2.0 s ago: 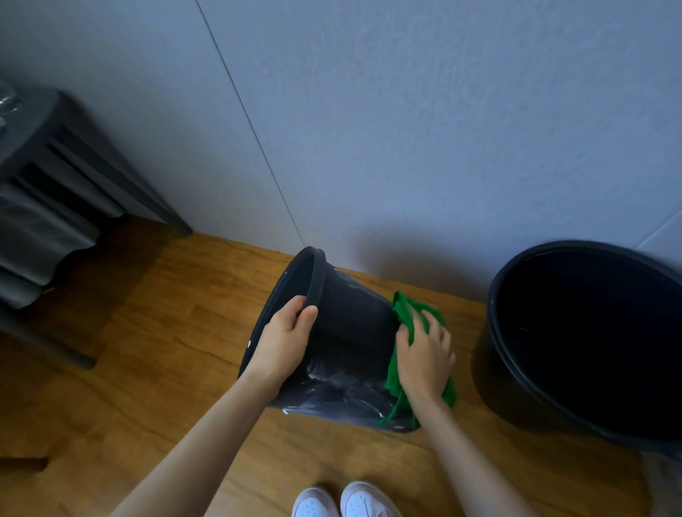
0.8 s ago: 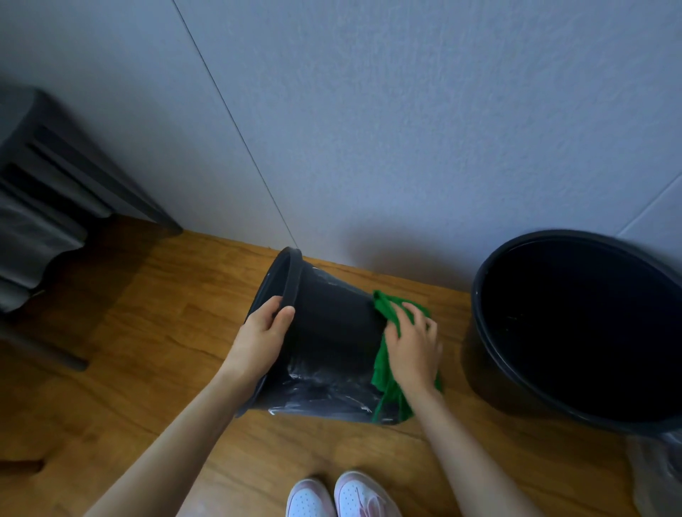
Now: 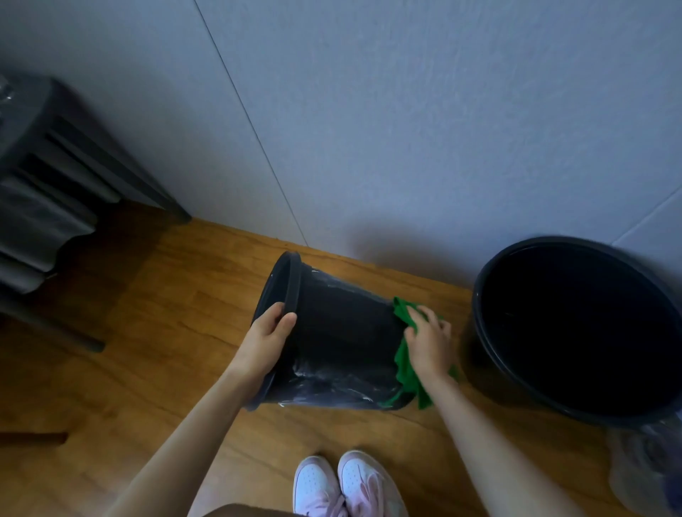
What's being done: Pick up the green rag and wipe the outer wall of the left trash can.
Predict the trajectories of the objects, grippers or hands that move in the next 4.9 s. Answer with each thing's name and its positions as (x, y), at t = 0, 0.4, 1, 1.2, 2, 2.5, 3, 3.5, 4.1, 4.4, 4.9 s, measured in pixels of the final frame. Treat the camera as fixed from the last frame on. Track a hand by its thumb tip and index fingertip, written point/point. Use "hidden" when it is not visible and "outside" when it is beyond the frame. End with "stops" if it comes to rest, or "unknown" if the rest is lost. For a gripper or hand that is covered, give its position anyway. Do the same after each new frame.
small black trash can: (330, 337) (331, 347) (328, 338) (329, 338) (330, 338) (327, 336) (328, 339) (327, 342) (323, 341) (327, 340) (325, 349)
green rag: (413, 350) (417, 364) (337, 343) (342, 345) (346, 335) (401, 350) (361, 334) (341, 343) (400, 351) (338, 332) (401, 353)
left hand: (293, 311)/(305, 311) (298, 304)/(302, 307) (309, 302)/(311, 319) (308, 294)/(312, 324) (306, 302)/(307, 331) (302, 299)/(310, 327) (292, 298)/(299, 328) (292, 301)/(298, 330) (283, 305)/(298, 327) (297, 311)/(303, 335) (308, 335)/(312, 302)
right hand: (411, 327)/(409, 305) (421, 339)/(420, 316) (337, 349)/(332, 308) (325, 342)/(327, 303) (324, 308)/(322, 287) (393, 318)/(394, 304) (349, 294)/(349, 281) (328, 314)/(329, 295) (391, 318)/(391, 307) (317, 296)/(318, 279) (396, 309)/(397, 301)

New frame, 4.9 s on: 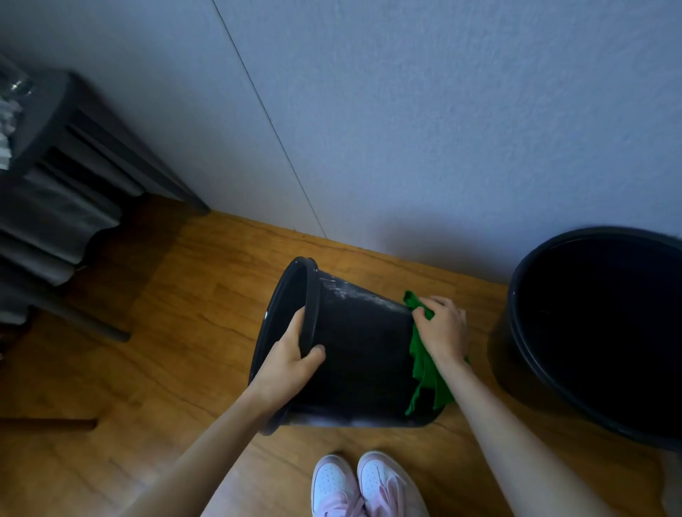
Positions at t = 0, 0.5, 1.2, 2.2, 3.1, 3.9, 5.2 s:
small black trash can: (343, 350) (346, 361) (341, 362) (337, 361) (334, 360) (333, 363) (340, 358)
green rag: (425, 354) (432, 350) (437, 295) (404, 335) (384, 341) (348, 315) (351, 324)
left hand: (325, 336)/(329, 301) (332, 310)/(346, 300) (315, 308)/(328, 301) (312, 308)/(324, 302) (305, 315)/(323, 311) (316, 305)/(316, 317) (299, 302)/(309, 319)
right hand: (420, 306)/(421, 298) (412, 318)/(432, 306) (450, 287)/(442, 293) (417, 330)/(414, 330) (361, 371)/(370, 333) (337, 306)/(342, 269) (342, 342)/(342, 301)

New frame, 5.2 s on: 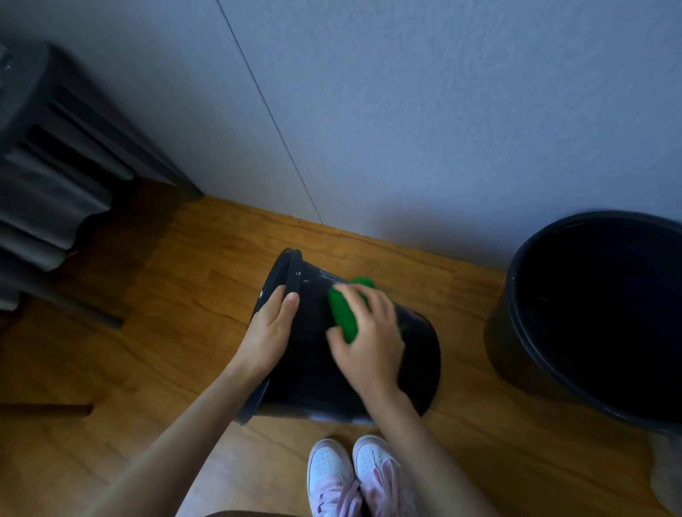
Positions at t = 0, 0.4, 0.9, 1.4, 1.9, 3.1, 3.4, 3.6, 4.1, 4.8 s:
small black trash can: (336, 343) (337, 344) (338, 342) (337, 344) (335, 346) (336, 351) (335, 360) stops
green rag: (347, 309) (417, 320) (323, 296) (346, 305) (344, 279) (348, 292) (345, 307) (370, 326) (345, 320) (337, 313)
left hand: (294, 287)/(304, 304) (287, 288)/(302, 302) (300, 293)/(304, 314) (304, 297)/(307, 304) (320, 302)/(324, 303) (320, 316)/(329, 292) (329, 278)/(335, 289) (315, 285)/(318, 285) (301, 282)/(307, 289) (294, 292)/(304, 300)
right hand: (337, 327)/(338, 286) (406, 307)/(413, 289) (305, 308)/(299, 277) (334, 302)/(338, 282) (335, 259)/(331, 242) (341, 272)/(333, 255) (334, 294)/(343, 270) (366, 310)/(378, 294) (335, 317)/(338, 292) (325, 315)/(328, 297)

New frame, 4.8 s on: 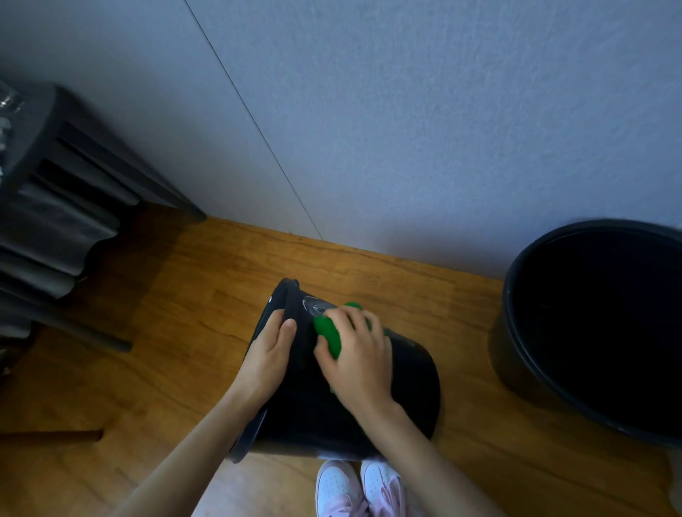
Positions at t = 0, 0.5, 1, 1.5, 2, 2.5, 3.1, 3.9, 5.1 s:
small black trash can: (335, 377) (332, 377) (330, 379) (332, 380) (330, 384) (334, 401) (333, 405) (326, 396) (325, 359)
green rag: (335, 334) (412, 368) (423, 352) (323, 332) (410, 360) (330, 343) (332, 352) (378, 361) (416, 336)
left hand: (292, 314)/(302, 322) (299, 312)/(313, 310) (283, 313)/(296, 314) (292, 318)/(298, 330) (301, 321)/(310, 311) (305, 341)/(320, 341) (307, 346)/(318, 356) (289, 337)/(302, 341) (288, 330)/(296, 324)
right hand: (323, 336)/(325, 318) (405, 354)/(407, 340) (415, 339)/(419, 326) (309, 328)/(312, 313) (403, 338)/(408, 329) (319, 325)/(320, 311) (320, 332)/(319, 314) (366, 342)/(370, 323) (439, 317)/(428, 317)

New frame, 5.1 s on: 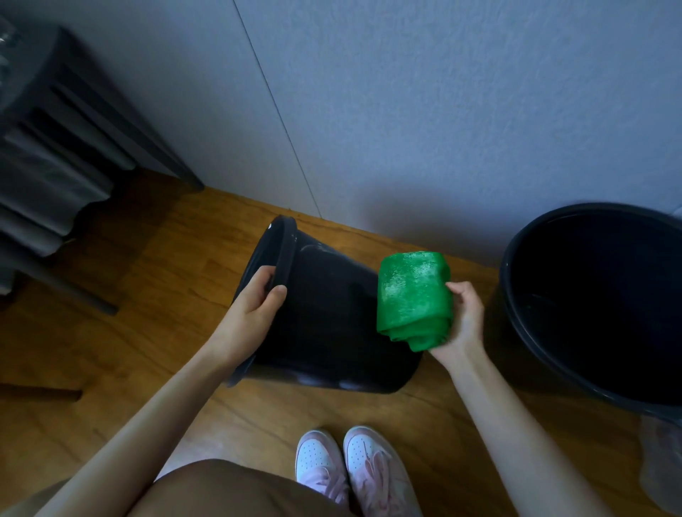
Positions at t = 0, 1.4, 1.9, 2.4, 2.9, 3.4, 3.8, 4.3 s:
green rag: (413, 300) (421, 277) (369, 311) (321, 303) (349, 292) (335, 290) (341, 272) (346, 275)
left hand: (287, 281)/(296, 274) (287, 296)/(298, 287) (285, 299)/(295, 276) (300, 276)/(316, 288) (306, 274)/(320, 258) (300, 272)/(327, 279) (304, 273)/(327, 276) (309, 272)/(330, 282)
right hand: (438, 282)/(427, 280) (405, 285)/(424, 270) (345, 316)/(381, 277) (299, 321)/(305, 269) (336, 294)/(342, 256) (323, 306)/(321, 264) (327, 289)/(325, 252) (337, 295)/(332, 254)

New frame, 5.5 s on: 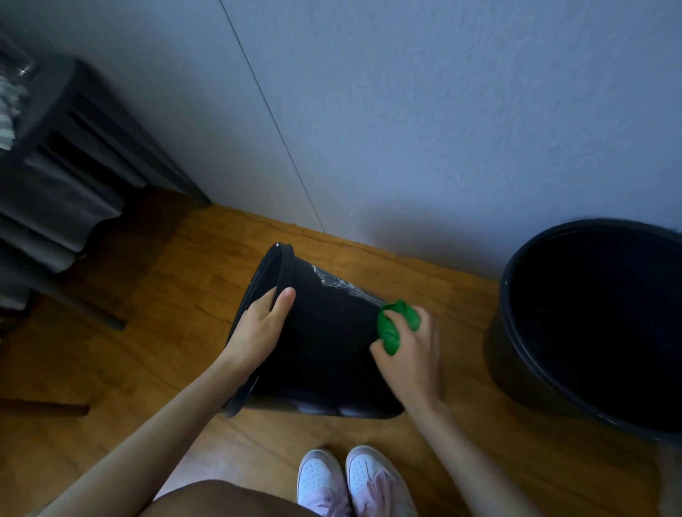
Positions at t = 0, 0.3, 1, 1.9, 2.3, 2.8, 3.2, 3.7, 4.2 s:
green rag: (395, 325) (341, 313) (315, 316) (306, 297) (376, 312) (383, 316) (318, 321) (405, 322) (322, 294)
left hand: (292, 283)/(310, 292) (285, 287)/(301, 299) (283, 291)/(297, 305) (281, 296)/(294, 314) (277, 304)/(292, 280) (302, 292)/(309, 284) (301, 280)/(308, 312) (272, 282)/(295, 296) (285, 286)/(290, 318)
right hand: (377, 342)/(384, 317) (334, 328)/(341, 283) (308, 333)/(307, 291) (298, 307)/(297, 279) (368, 311)/(370, 290) (374, 329)/(375, 298) (306, 333)/(307, 298) (397, 315)/(400, 297) (311, 304)/(311, 278)

